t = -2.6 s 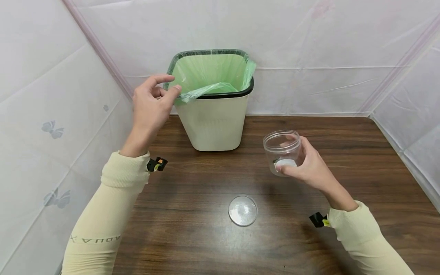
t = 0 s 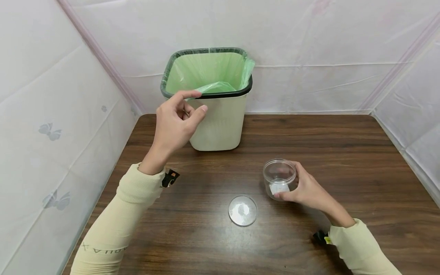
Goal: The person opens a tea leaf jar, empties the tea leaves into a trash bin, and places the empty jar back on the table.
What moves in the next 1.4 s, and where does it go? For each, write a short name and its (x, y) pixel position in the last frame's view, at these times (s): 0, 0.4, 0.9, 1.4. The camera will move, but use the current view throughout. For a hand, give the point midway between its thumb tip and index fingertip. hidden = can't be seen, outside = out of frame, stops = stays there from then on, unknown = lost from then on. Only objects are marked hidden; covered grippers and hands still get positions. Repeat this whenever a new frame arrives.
left hand: (198, 101) (201, 105) (205, 109) (209, 113)

